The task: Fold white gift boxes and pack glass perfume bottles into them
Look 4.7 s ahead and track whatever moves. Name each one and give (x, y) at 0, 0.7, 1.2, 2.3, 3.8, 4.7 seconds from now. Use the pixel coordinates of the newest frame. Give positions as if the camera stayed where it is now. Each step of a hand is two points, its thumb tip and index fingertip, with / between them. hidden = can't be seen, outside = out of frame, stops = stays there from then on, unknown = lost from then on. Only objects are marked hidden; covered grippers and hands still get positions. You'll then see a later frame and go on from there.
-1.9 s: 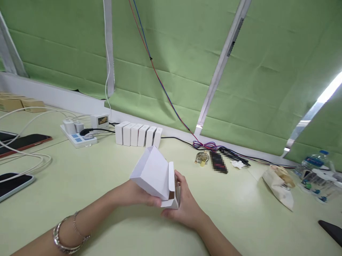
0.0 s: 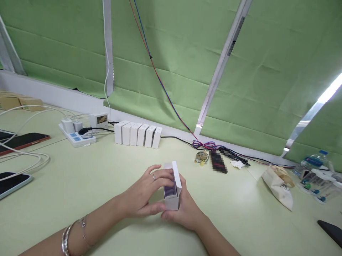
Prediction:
white gift box: (173, 191) (170, 174) (158, 161) (154, 162) stops
white cardboard box insert: (169, 183) (171, 165) (159, 153) (155, 154) stops
round glass perfume bottle: (202, 156) (202, 156) (202, 158) (164, 192) (162, 194) (164, 195)
left hand: (168, 207)/(175, 190) (164, 176)/(158, 155) (153, 166)/(148, 150) (165, 198)/(174, 184) (166, 200)/(177, 190) (167, 201)/(176, 189)
right hand: (161, 218)/(172, 171) (175, 187)/(174, 173) (206, 153)/(208, 150) (191, 165)/(189, 163) (175, 186)/(174, 185) (178, 186)/(175, 187)

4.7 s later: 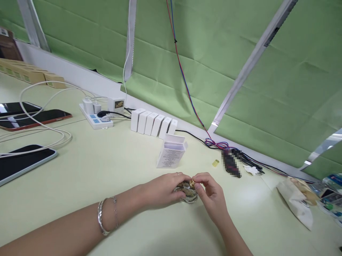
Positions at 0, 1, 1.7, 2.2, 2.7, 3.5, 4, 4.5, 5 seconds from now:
white gift box: (171, 154) (171, 154) (171, 154) (171, 154) (171, 154) (171, 154) (171, 154) (171, 154) (191, 184)
white cardboard box insert: (174, 146) (174, 146) (174, 146) (174, 146) (174, 146) (174, 146) (174, 146) (174, 146) (192, 175)
round glass perfume bottle: (188, 192) (189, 193) (189, 192) (191, 193) (192, 194) (190, 194) (190, 194) (187, 193) (218, 177)
gold perfume cap: (215, 163) (215, 163) (215, 163) (215, 163) (215, 163) (206, 172) (192, 183) (190, 182) (237, 182)
left hand: (184, 196)/(193, 186) (183, 195)/(193, 187) (183, 195)/(194, 188) (182, 195)/(193, 188) (183, 195)/(194, 186) (183, 195)/(192, 185) (183, 196)/(190, 192) (168, 153)/(160, 134) (182, 196)/(192, 179)
right hand: (197, 183)/(193, 184) (197, 184)/(197, 188) (198, 186)/(197, 189) (198, 186)/(198, 188) (202, 183)/(200, 171) (206, 175)/(208, 169) (190, 191)/(193, 178) (187, 195)/(189, 177) (214, 184)/(244, 183)

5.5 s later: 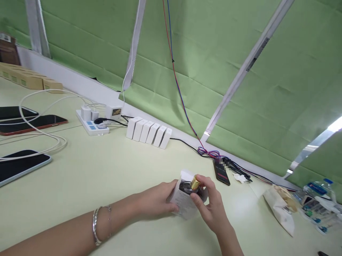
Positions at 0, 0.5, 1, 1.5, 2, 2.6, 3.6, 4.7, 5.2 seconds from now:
white gift box: (185, 199) (183, 197) (186, 195) (181, 190) stops
round glass perfume bottle: (189, 189) (185, 189) (188, 189) (183, 184) hidden hidden hidden hidden hidden
gold perfume cap: (195, 184) (185, 187) (189, 188) (184, 182) hidden hidden hidden hidden hidden
left hand: (176, 210)/(186, 194) (176, 209)/(182, 195) (175, 206)/(183, 190) (173, 190)/(177, 183) (176, 186)/(175, 188) (176, 178)/(171, 184) (173, 180)/(171, 183) (171, 177)/(174, 179) (170, 178)/(174, 179)
right hand: (196, 194)/(197, 179) (191, 199)/(184, 191) (191, 194)/(191, 188) (193, 191)/(191, 187) (197, 188)/(194, 187) (197, 186)/(191, 184) (198, 188)/(193, 186) stops

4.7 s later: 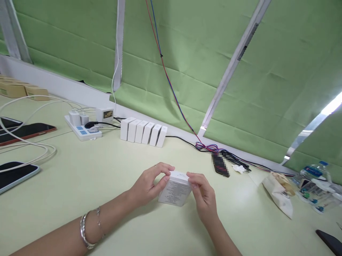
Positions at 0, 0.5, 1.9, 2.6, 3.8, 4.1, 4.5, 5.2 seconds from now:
left hand: (165, 176)/(169, 177) (165, 176)/(169, 177) (169, 177)/(166, 178) (177, 182)/(179, 180) (178, 181)/(178, 184) (177, 181)/(178, 185) (177, 182)/(181, 184) (177, 185)/(185, 185)
right hand: (194, 183)/(187, 183) (193, 183)/(187, 183) (194, 183)/(188, 181) (193, 181)/(187, 179) (189, 181)/(181, 180) (192, 181)/(186, 180) (191, 185)/(185, 184) (185, 192)/(186, 182)

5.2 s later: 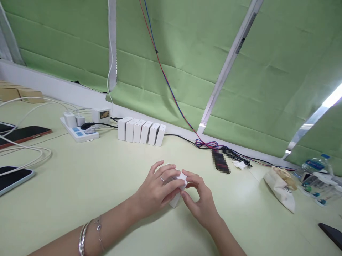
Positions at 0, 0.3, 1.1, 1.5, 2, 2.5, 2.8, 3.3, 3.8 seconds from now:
white gift box: (177, 189) (178, 188) (177, 188) (172, 183) (181, 157) (167, 138) (179, 140) (183, 139) (183, 138)
row of six white boxes: (141, 132) (141, 132) (141, 132) (141, 132) (141, 132) (145, 133) (158, 135) (164, 133) (164, 133)
left hand: (176, 184)/(184, 184) (176, 185)/(184, 185) (169, 180)/(173, 177) (171, 188)/(177, 164) (135, 129)/(125, 123) (127, 123)/(128, 124) (148, 134)/(145, 127) (155, 139)/(150, 128) (160, 140)/(148, 126)
right hand: (185, 191)/(185, 181) (185, 192)/(182, 187) (187, 190)/(183, 179) (177, 198)/(179, 174) (177, 167)/(187, 155) (163, 143)/(166, 141) (174, 144)/(177, 141) (179, 144)/(184, 140) (176, 145)/(184, 140)

